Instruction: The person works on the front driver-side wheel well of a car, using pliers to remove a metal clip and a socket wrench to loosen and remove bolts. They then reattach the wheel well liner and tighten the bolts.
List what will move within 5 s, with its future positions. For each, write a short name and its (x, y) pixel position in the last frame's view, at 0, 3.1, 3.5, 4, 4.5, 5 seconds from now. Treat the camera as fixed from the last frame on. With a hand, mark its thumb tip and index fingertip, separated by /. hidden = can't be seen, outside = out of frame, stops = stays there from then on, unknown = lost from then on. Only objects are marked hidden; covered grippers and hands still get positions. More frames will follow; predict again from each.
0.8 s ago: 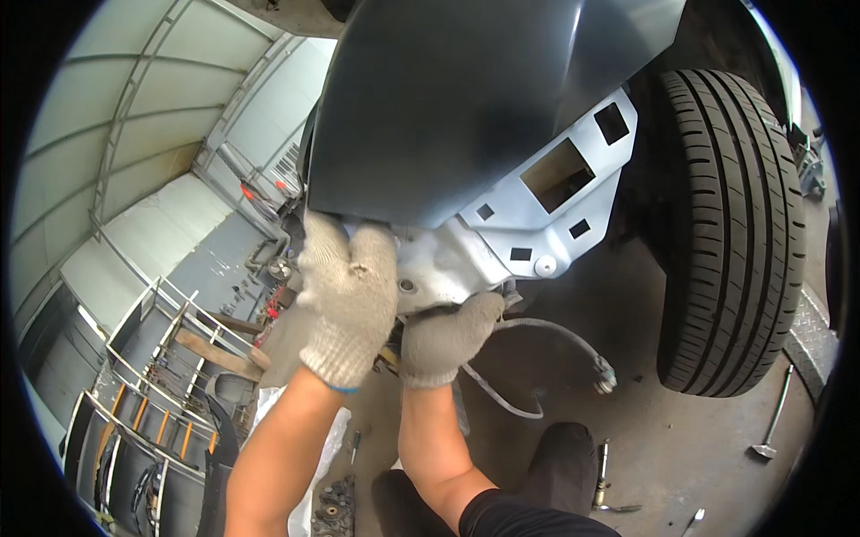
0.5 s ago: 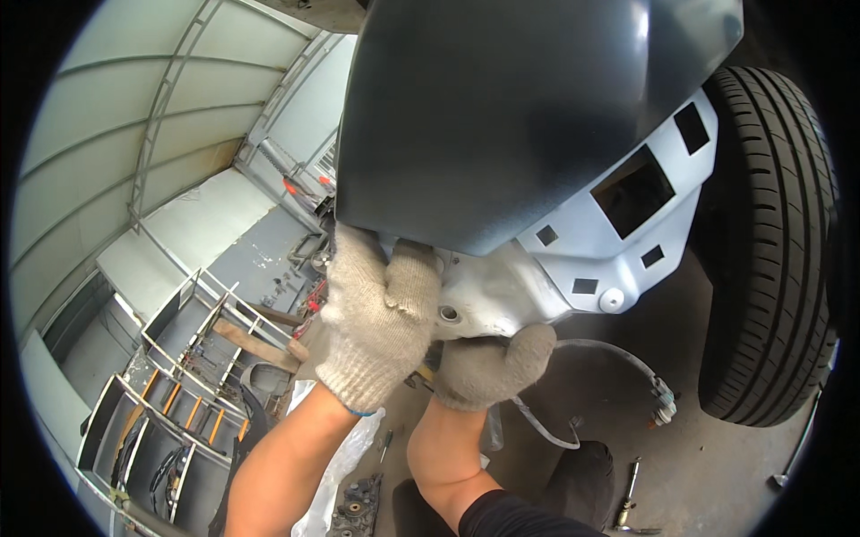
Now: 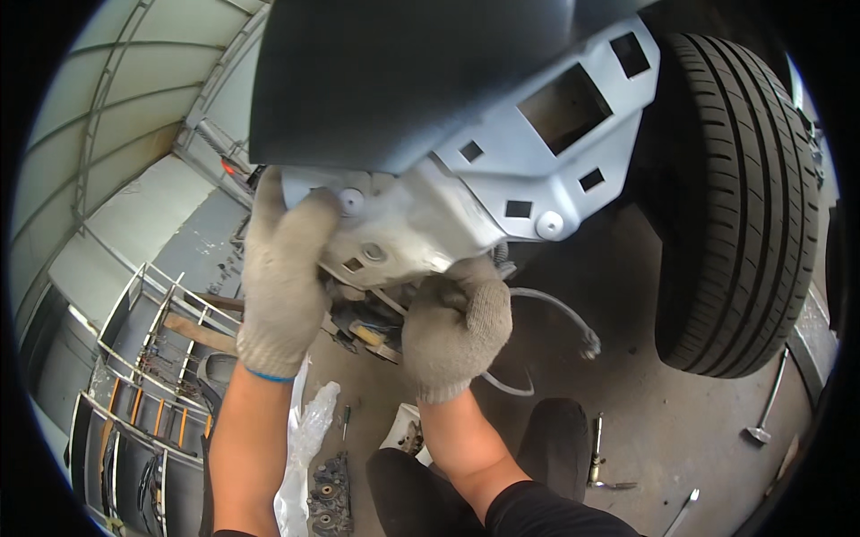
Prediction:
orange-handled pliers: hidden (552, 449) (552, 449) (561, 446) (594, 418) (533, 298)
left hand: (324, 197)/(330, 171) (285, 283)/(278, 242) (300, 375)/(298, 360) (296, 286)/(318, 246) (408, 263)/(435, 253) (388, 245)/(416, 246)
right hand: (435, 278)/(445, 264) outside (600, 383)/(604, 385) (561, 448)/(571, 447) (585, 428)/(587, 425) (564, 320)/(558, 270)

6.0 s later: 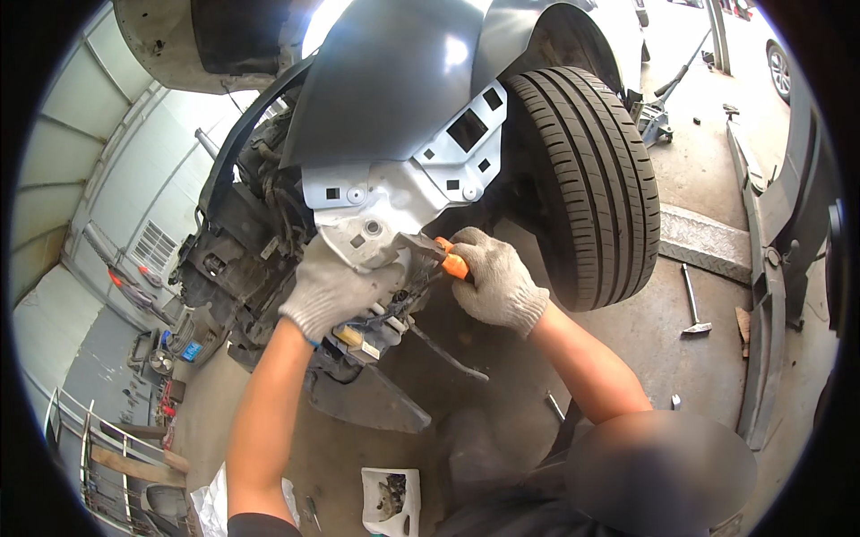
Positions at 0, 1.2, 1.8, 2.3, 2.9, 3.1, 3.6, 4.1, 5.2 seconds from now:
left hand: (401, 266)/(396, 249) (394, 267)/(389, 245) (391, 264)/(381, 251) (390, 267)/(378, 243) (401, 266)/(394, 244) stops
right hand: (452, 280)/(447, 259) (459, 275)/(440, 246) (460, 271)/(441, 244) (475, 294)/(456, 263) (477, 282)/(457, 250) (480, 278)/(461, 247) (472, 280)/(455, 252) (459, 264)/(445, 233) (453, 273)/(441, 234)

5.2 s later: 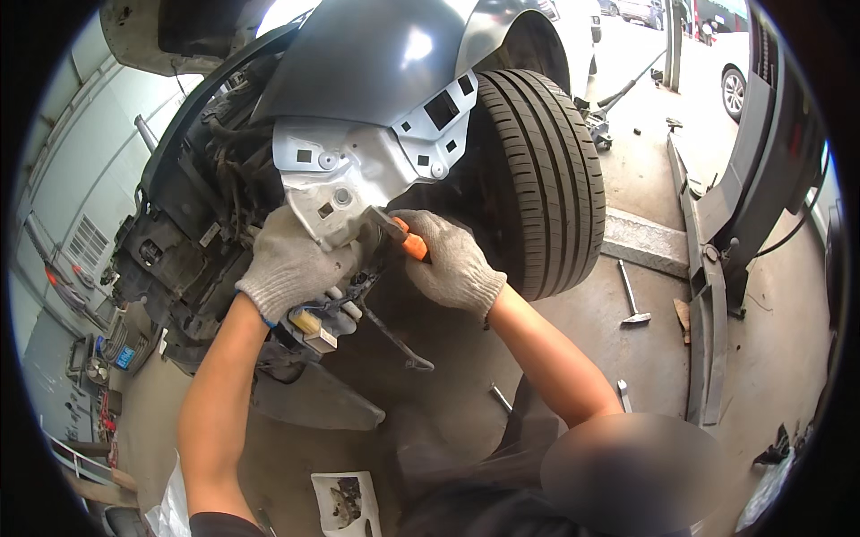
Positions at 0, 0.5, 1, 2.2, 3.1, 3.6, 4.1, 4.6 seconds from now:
orange-handled pliers: (406, 238) (414, 241) (418, 239) (436, 234) (405, 224) (403, 235) (392, 251) (417, 232)
left hand: (359, 243)/(354, 223) (353, 246)/(357, 224) (354, 241)/(351, 216) (350, 245)/(345, 215) (341, 251)/(348, 229) (343, 247)/(344, 228) (347, 252)/(346, 224) (358, 246)/(351, 223)
right hand: (411, 257)/(399, 218) (420, 261)/(408, 230) (417, 255)/(418, 233) (443, 253)/(441, 224) (430, 242)/(434, 202) (419, 247)/(428, 225) (408, 284)/(386, 248) (433, 263)/(409, 225)

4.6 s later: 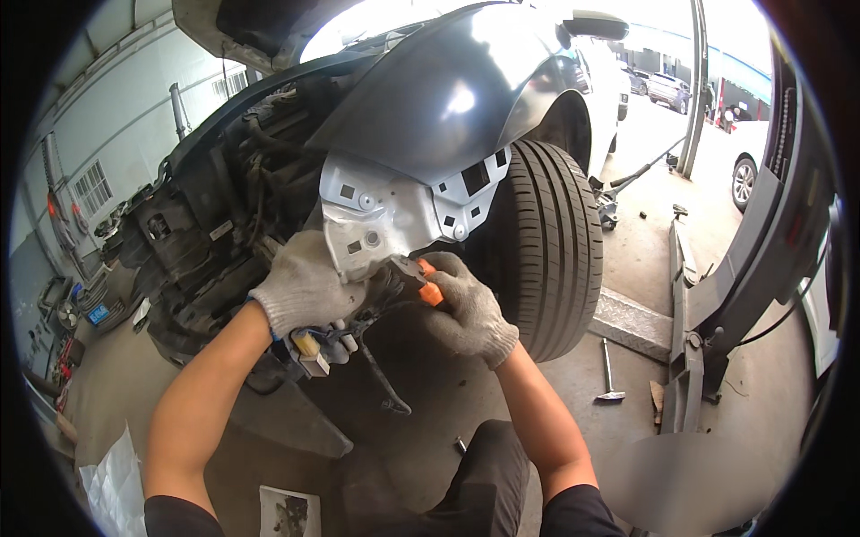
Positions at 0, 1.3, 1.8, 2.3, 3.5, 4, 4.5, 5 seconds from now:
left hand: (367, 282)/(364, 259) (374, 275)/(369, 255) (371, 276)/(367, 249) (366, 277)/(361, 248) (364, 279)/(365, 262) (380, 275)/(371, 261) (358, 283)/(349, 238) (337, 272)/(344, 239)
right hand: (433, 314)/(419, 274) (432, 313)/(429, 285) (431, 316)/(432, 295) (435, 326)/(437, 301) (443, 302)/(438, 267) (434, 302)/(420, 261) (439, 297)/(424, 263) (442, 292)/(430, 253)

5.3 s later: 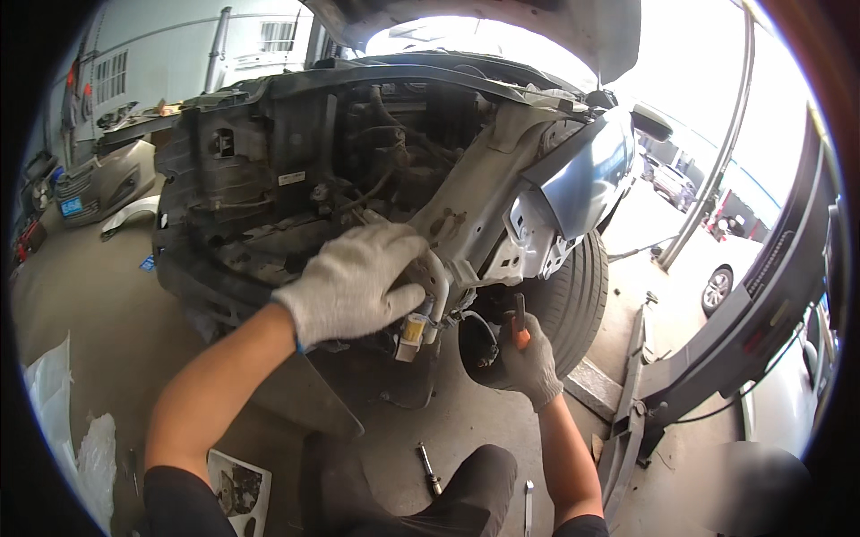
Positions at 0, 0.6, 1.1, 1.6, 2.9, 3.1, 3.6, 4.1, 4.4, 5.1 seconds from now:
orange-handled pliers: (519, 330) (493, 350) (505, 359) (448, 341) (443, 270) (435, 267) (432, 270) (425, 272) (421, 267) (395, 282)
left hand: (413, 290)/(416, 240) (401, 335)/(410, 286) (405, 338)/(412, 286) (375, 337)/(381, 294) (392, 320)/(428, 243) (399, 316)/(415, 236) (393, 307)/(413, 248) (397, 293)/(416, 245) (396, 291)/(412, 241) (388, 302)/(383, 266)
right hand: (505, 343)/(510, 317) (472, 363)/(481, 344) (477, 367)/(481, 349) (422, 355)/(411, 330) (435, 270)/(392, 285) (427, 277)/(388, 296) (429, 282)/(394, 294) (505, 293)/(498, 278) (458, 288)/(452, 271) (489, 272)/(470, 258)

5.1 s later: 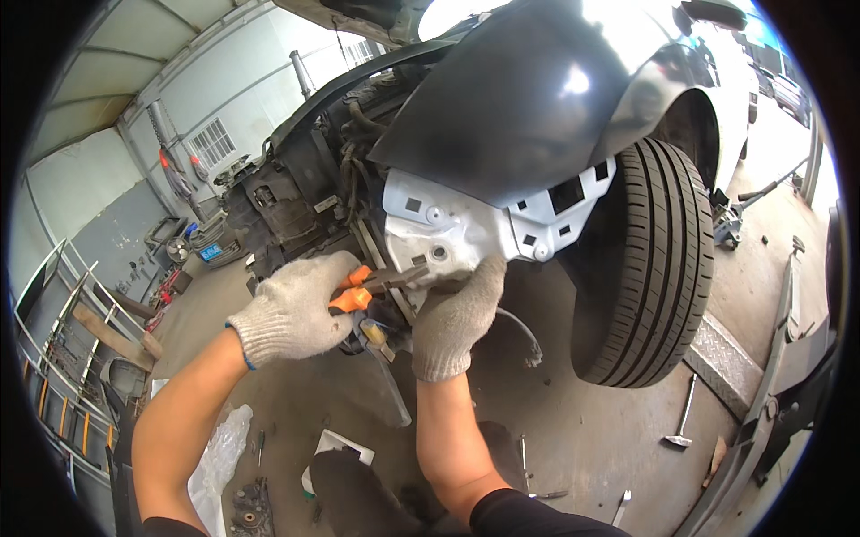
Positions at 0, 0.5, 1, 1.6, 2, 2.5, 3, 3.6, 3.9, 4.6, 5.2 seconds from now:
orange-handled pliers: (357, 287) (359, 294) (353, 299) (357, 293) (358, 297) (357, 310) (348, 318) (355, 312) (365, 309) (379, 315) (346, 270)
left hand: (344, 308)/(347, 274) (343, 319)/(346, 286) (331, 330)/(347, 288) (340, 320)/(348, 278) (339, 321)/(348, 281) (337, 342)/(350, 301) (332, 353)/(348, 311) (338, 358)/(356, 326) (340, 346)/(352, 313) (362, 335)/(365, 311) (314, 293)/(341, 244)
right hand: (493, 256)/(463, 245) (424, 247)/(444, 267) (416, 247)/(442, 264) (440, 270)/(451, 266) (430, 260)/(468, 249) (421, 253)/(437, 278) (411, 258)/(425, 273) (409, 240)/(430, 267) (461, 268)/(464, 266) (507, 255)/(483, 208) (496, 222)/(474, 188)

